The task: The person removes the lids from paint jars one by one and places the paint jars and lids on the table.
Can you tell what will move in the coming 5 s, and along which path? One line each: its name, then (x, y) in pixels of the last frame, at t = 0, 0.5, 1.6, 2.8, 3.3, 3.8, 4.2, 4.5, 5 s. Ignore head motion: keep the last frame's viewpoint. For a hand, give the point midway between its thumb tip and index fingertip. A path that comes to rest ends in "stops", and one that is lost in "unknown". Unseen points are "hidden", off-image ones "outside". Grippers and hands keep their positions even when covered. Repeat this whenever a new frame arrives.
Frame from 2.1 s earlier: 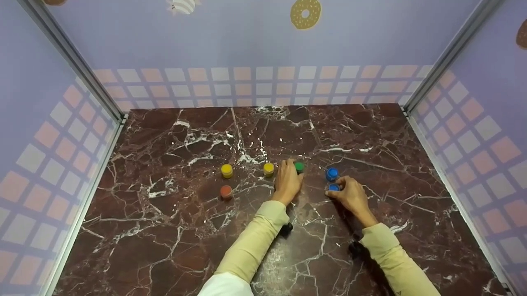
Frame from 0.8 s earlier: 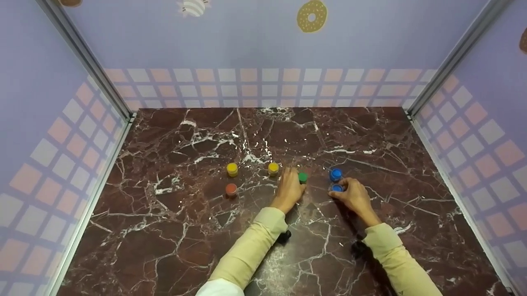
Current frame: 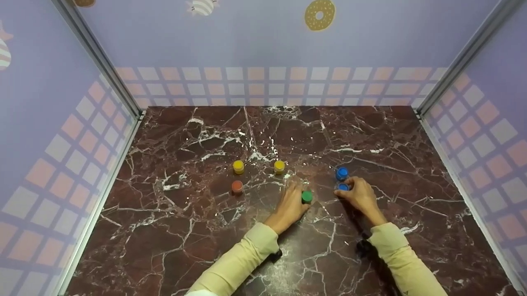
green paint jar: (306, 198) (304, 209) (298, 217) stops
green paint jar lid: (307, 196) (305, 207) (299, 215) stops
left hand: (304, 193) (302, 205) (296, 216) stops
right hand: (338, 185) (337, 184) (328, 179) (293, 208) (293, 210) (293, 211) (292, 212) (292, 215) (298, 202)

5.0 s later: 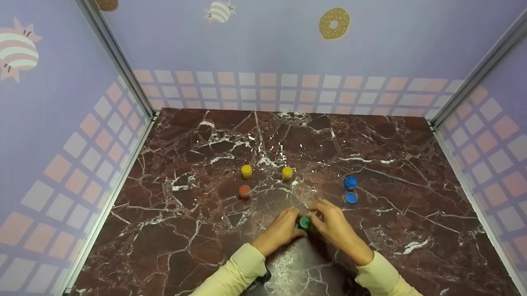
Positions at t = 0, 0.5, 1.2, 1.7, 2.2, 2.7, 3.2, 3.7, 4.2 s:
right hand: (304, 210) (305, 208) (300, 216) (298, 219) (298, 224) (300, 221) (310, 203) (300, 214) (299, 218)

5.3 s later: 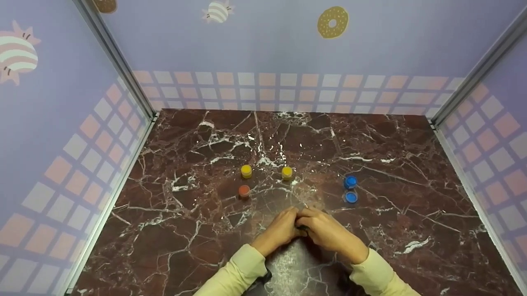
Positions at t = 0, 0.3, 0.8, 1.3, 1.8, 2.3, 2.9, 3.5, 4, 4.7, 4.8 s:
right hand: (298, 224) (299, 218) (305, 208) (300, 215) (300, 219) (297, 222) (300, 224) (306, 205) (303, 210) (300, 218) (299, 218)

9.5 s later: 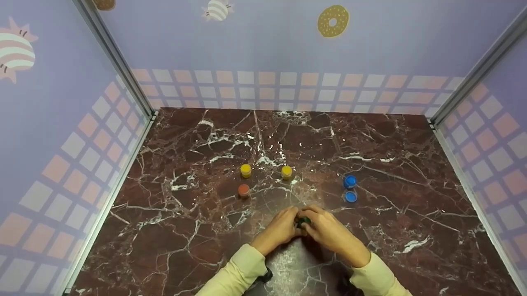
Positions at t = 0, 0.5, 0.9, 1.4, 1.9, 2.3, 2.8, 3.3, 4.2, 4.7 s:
green paint jar lid: (304, 221) (303, 221) (301, 219) (300, 219) (299, 221) (301, 222) (303, 225) (319, 224) (337, 221) (340, 223)
right hand: (298, 216) (307, 207) (300, 215) (298, 217) (298, 218) (297, 223) (301, 219) (309, 219) (336, 215) (338, 217)

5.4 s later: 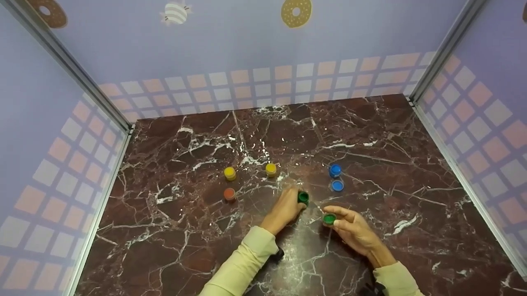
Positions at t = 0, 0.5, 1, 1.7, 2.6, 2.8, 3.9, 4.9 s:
green paint jar: (303, 198) (305, 187) (305, 177) stops
green paint jar lid: (329, 220) (329, 221) (331, 217) (326, 220) (322, 203) (322, 200) (311, 193) (306, 188)
left hand: (301, 196) (302, 187) (302, 175) (300, 171) (298, 169) (297, 169) (272, 165) (268, 166)
right hand: (326, 213) (325, 213) (325, 211) (318, 215) (318, 200) (317, 197) (307, 190) (301, 185)

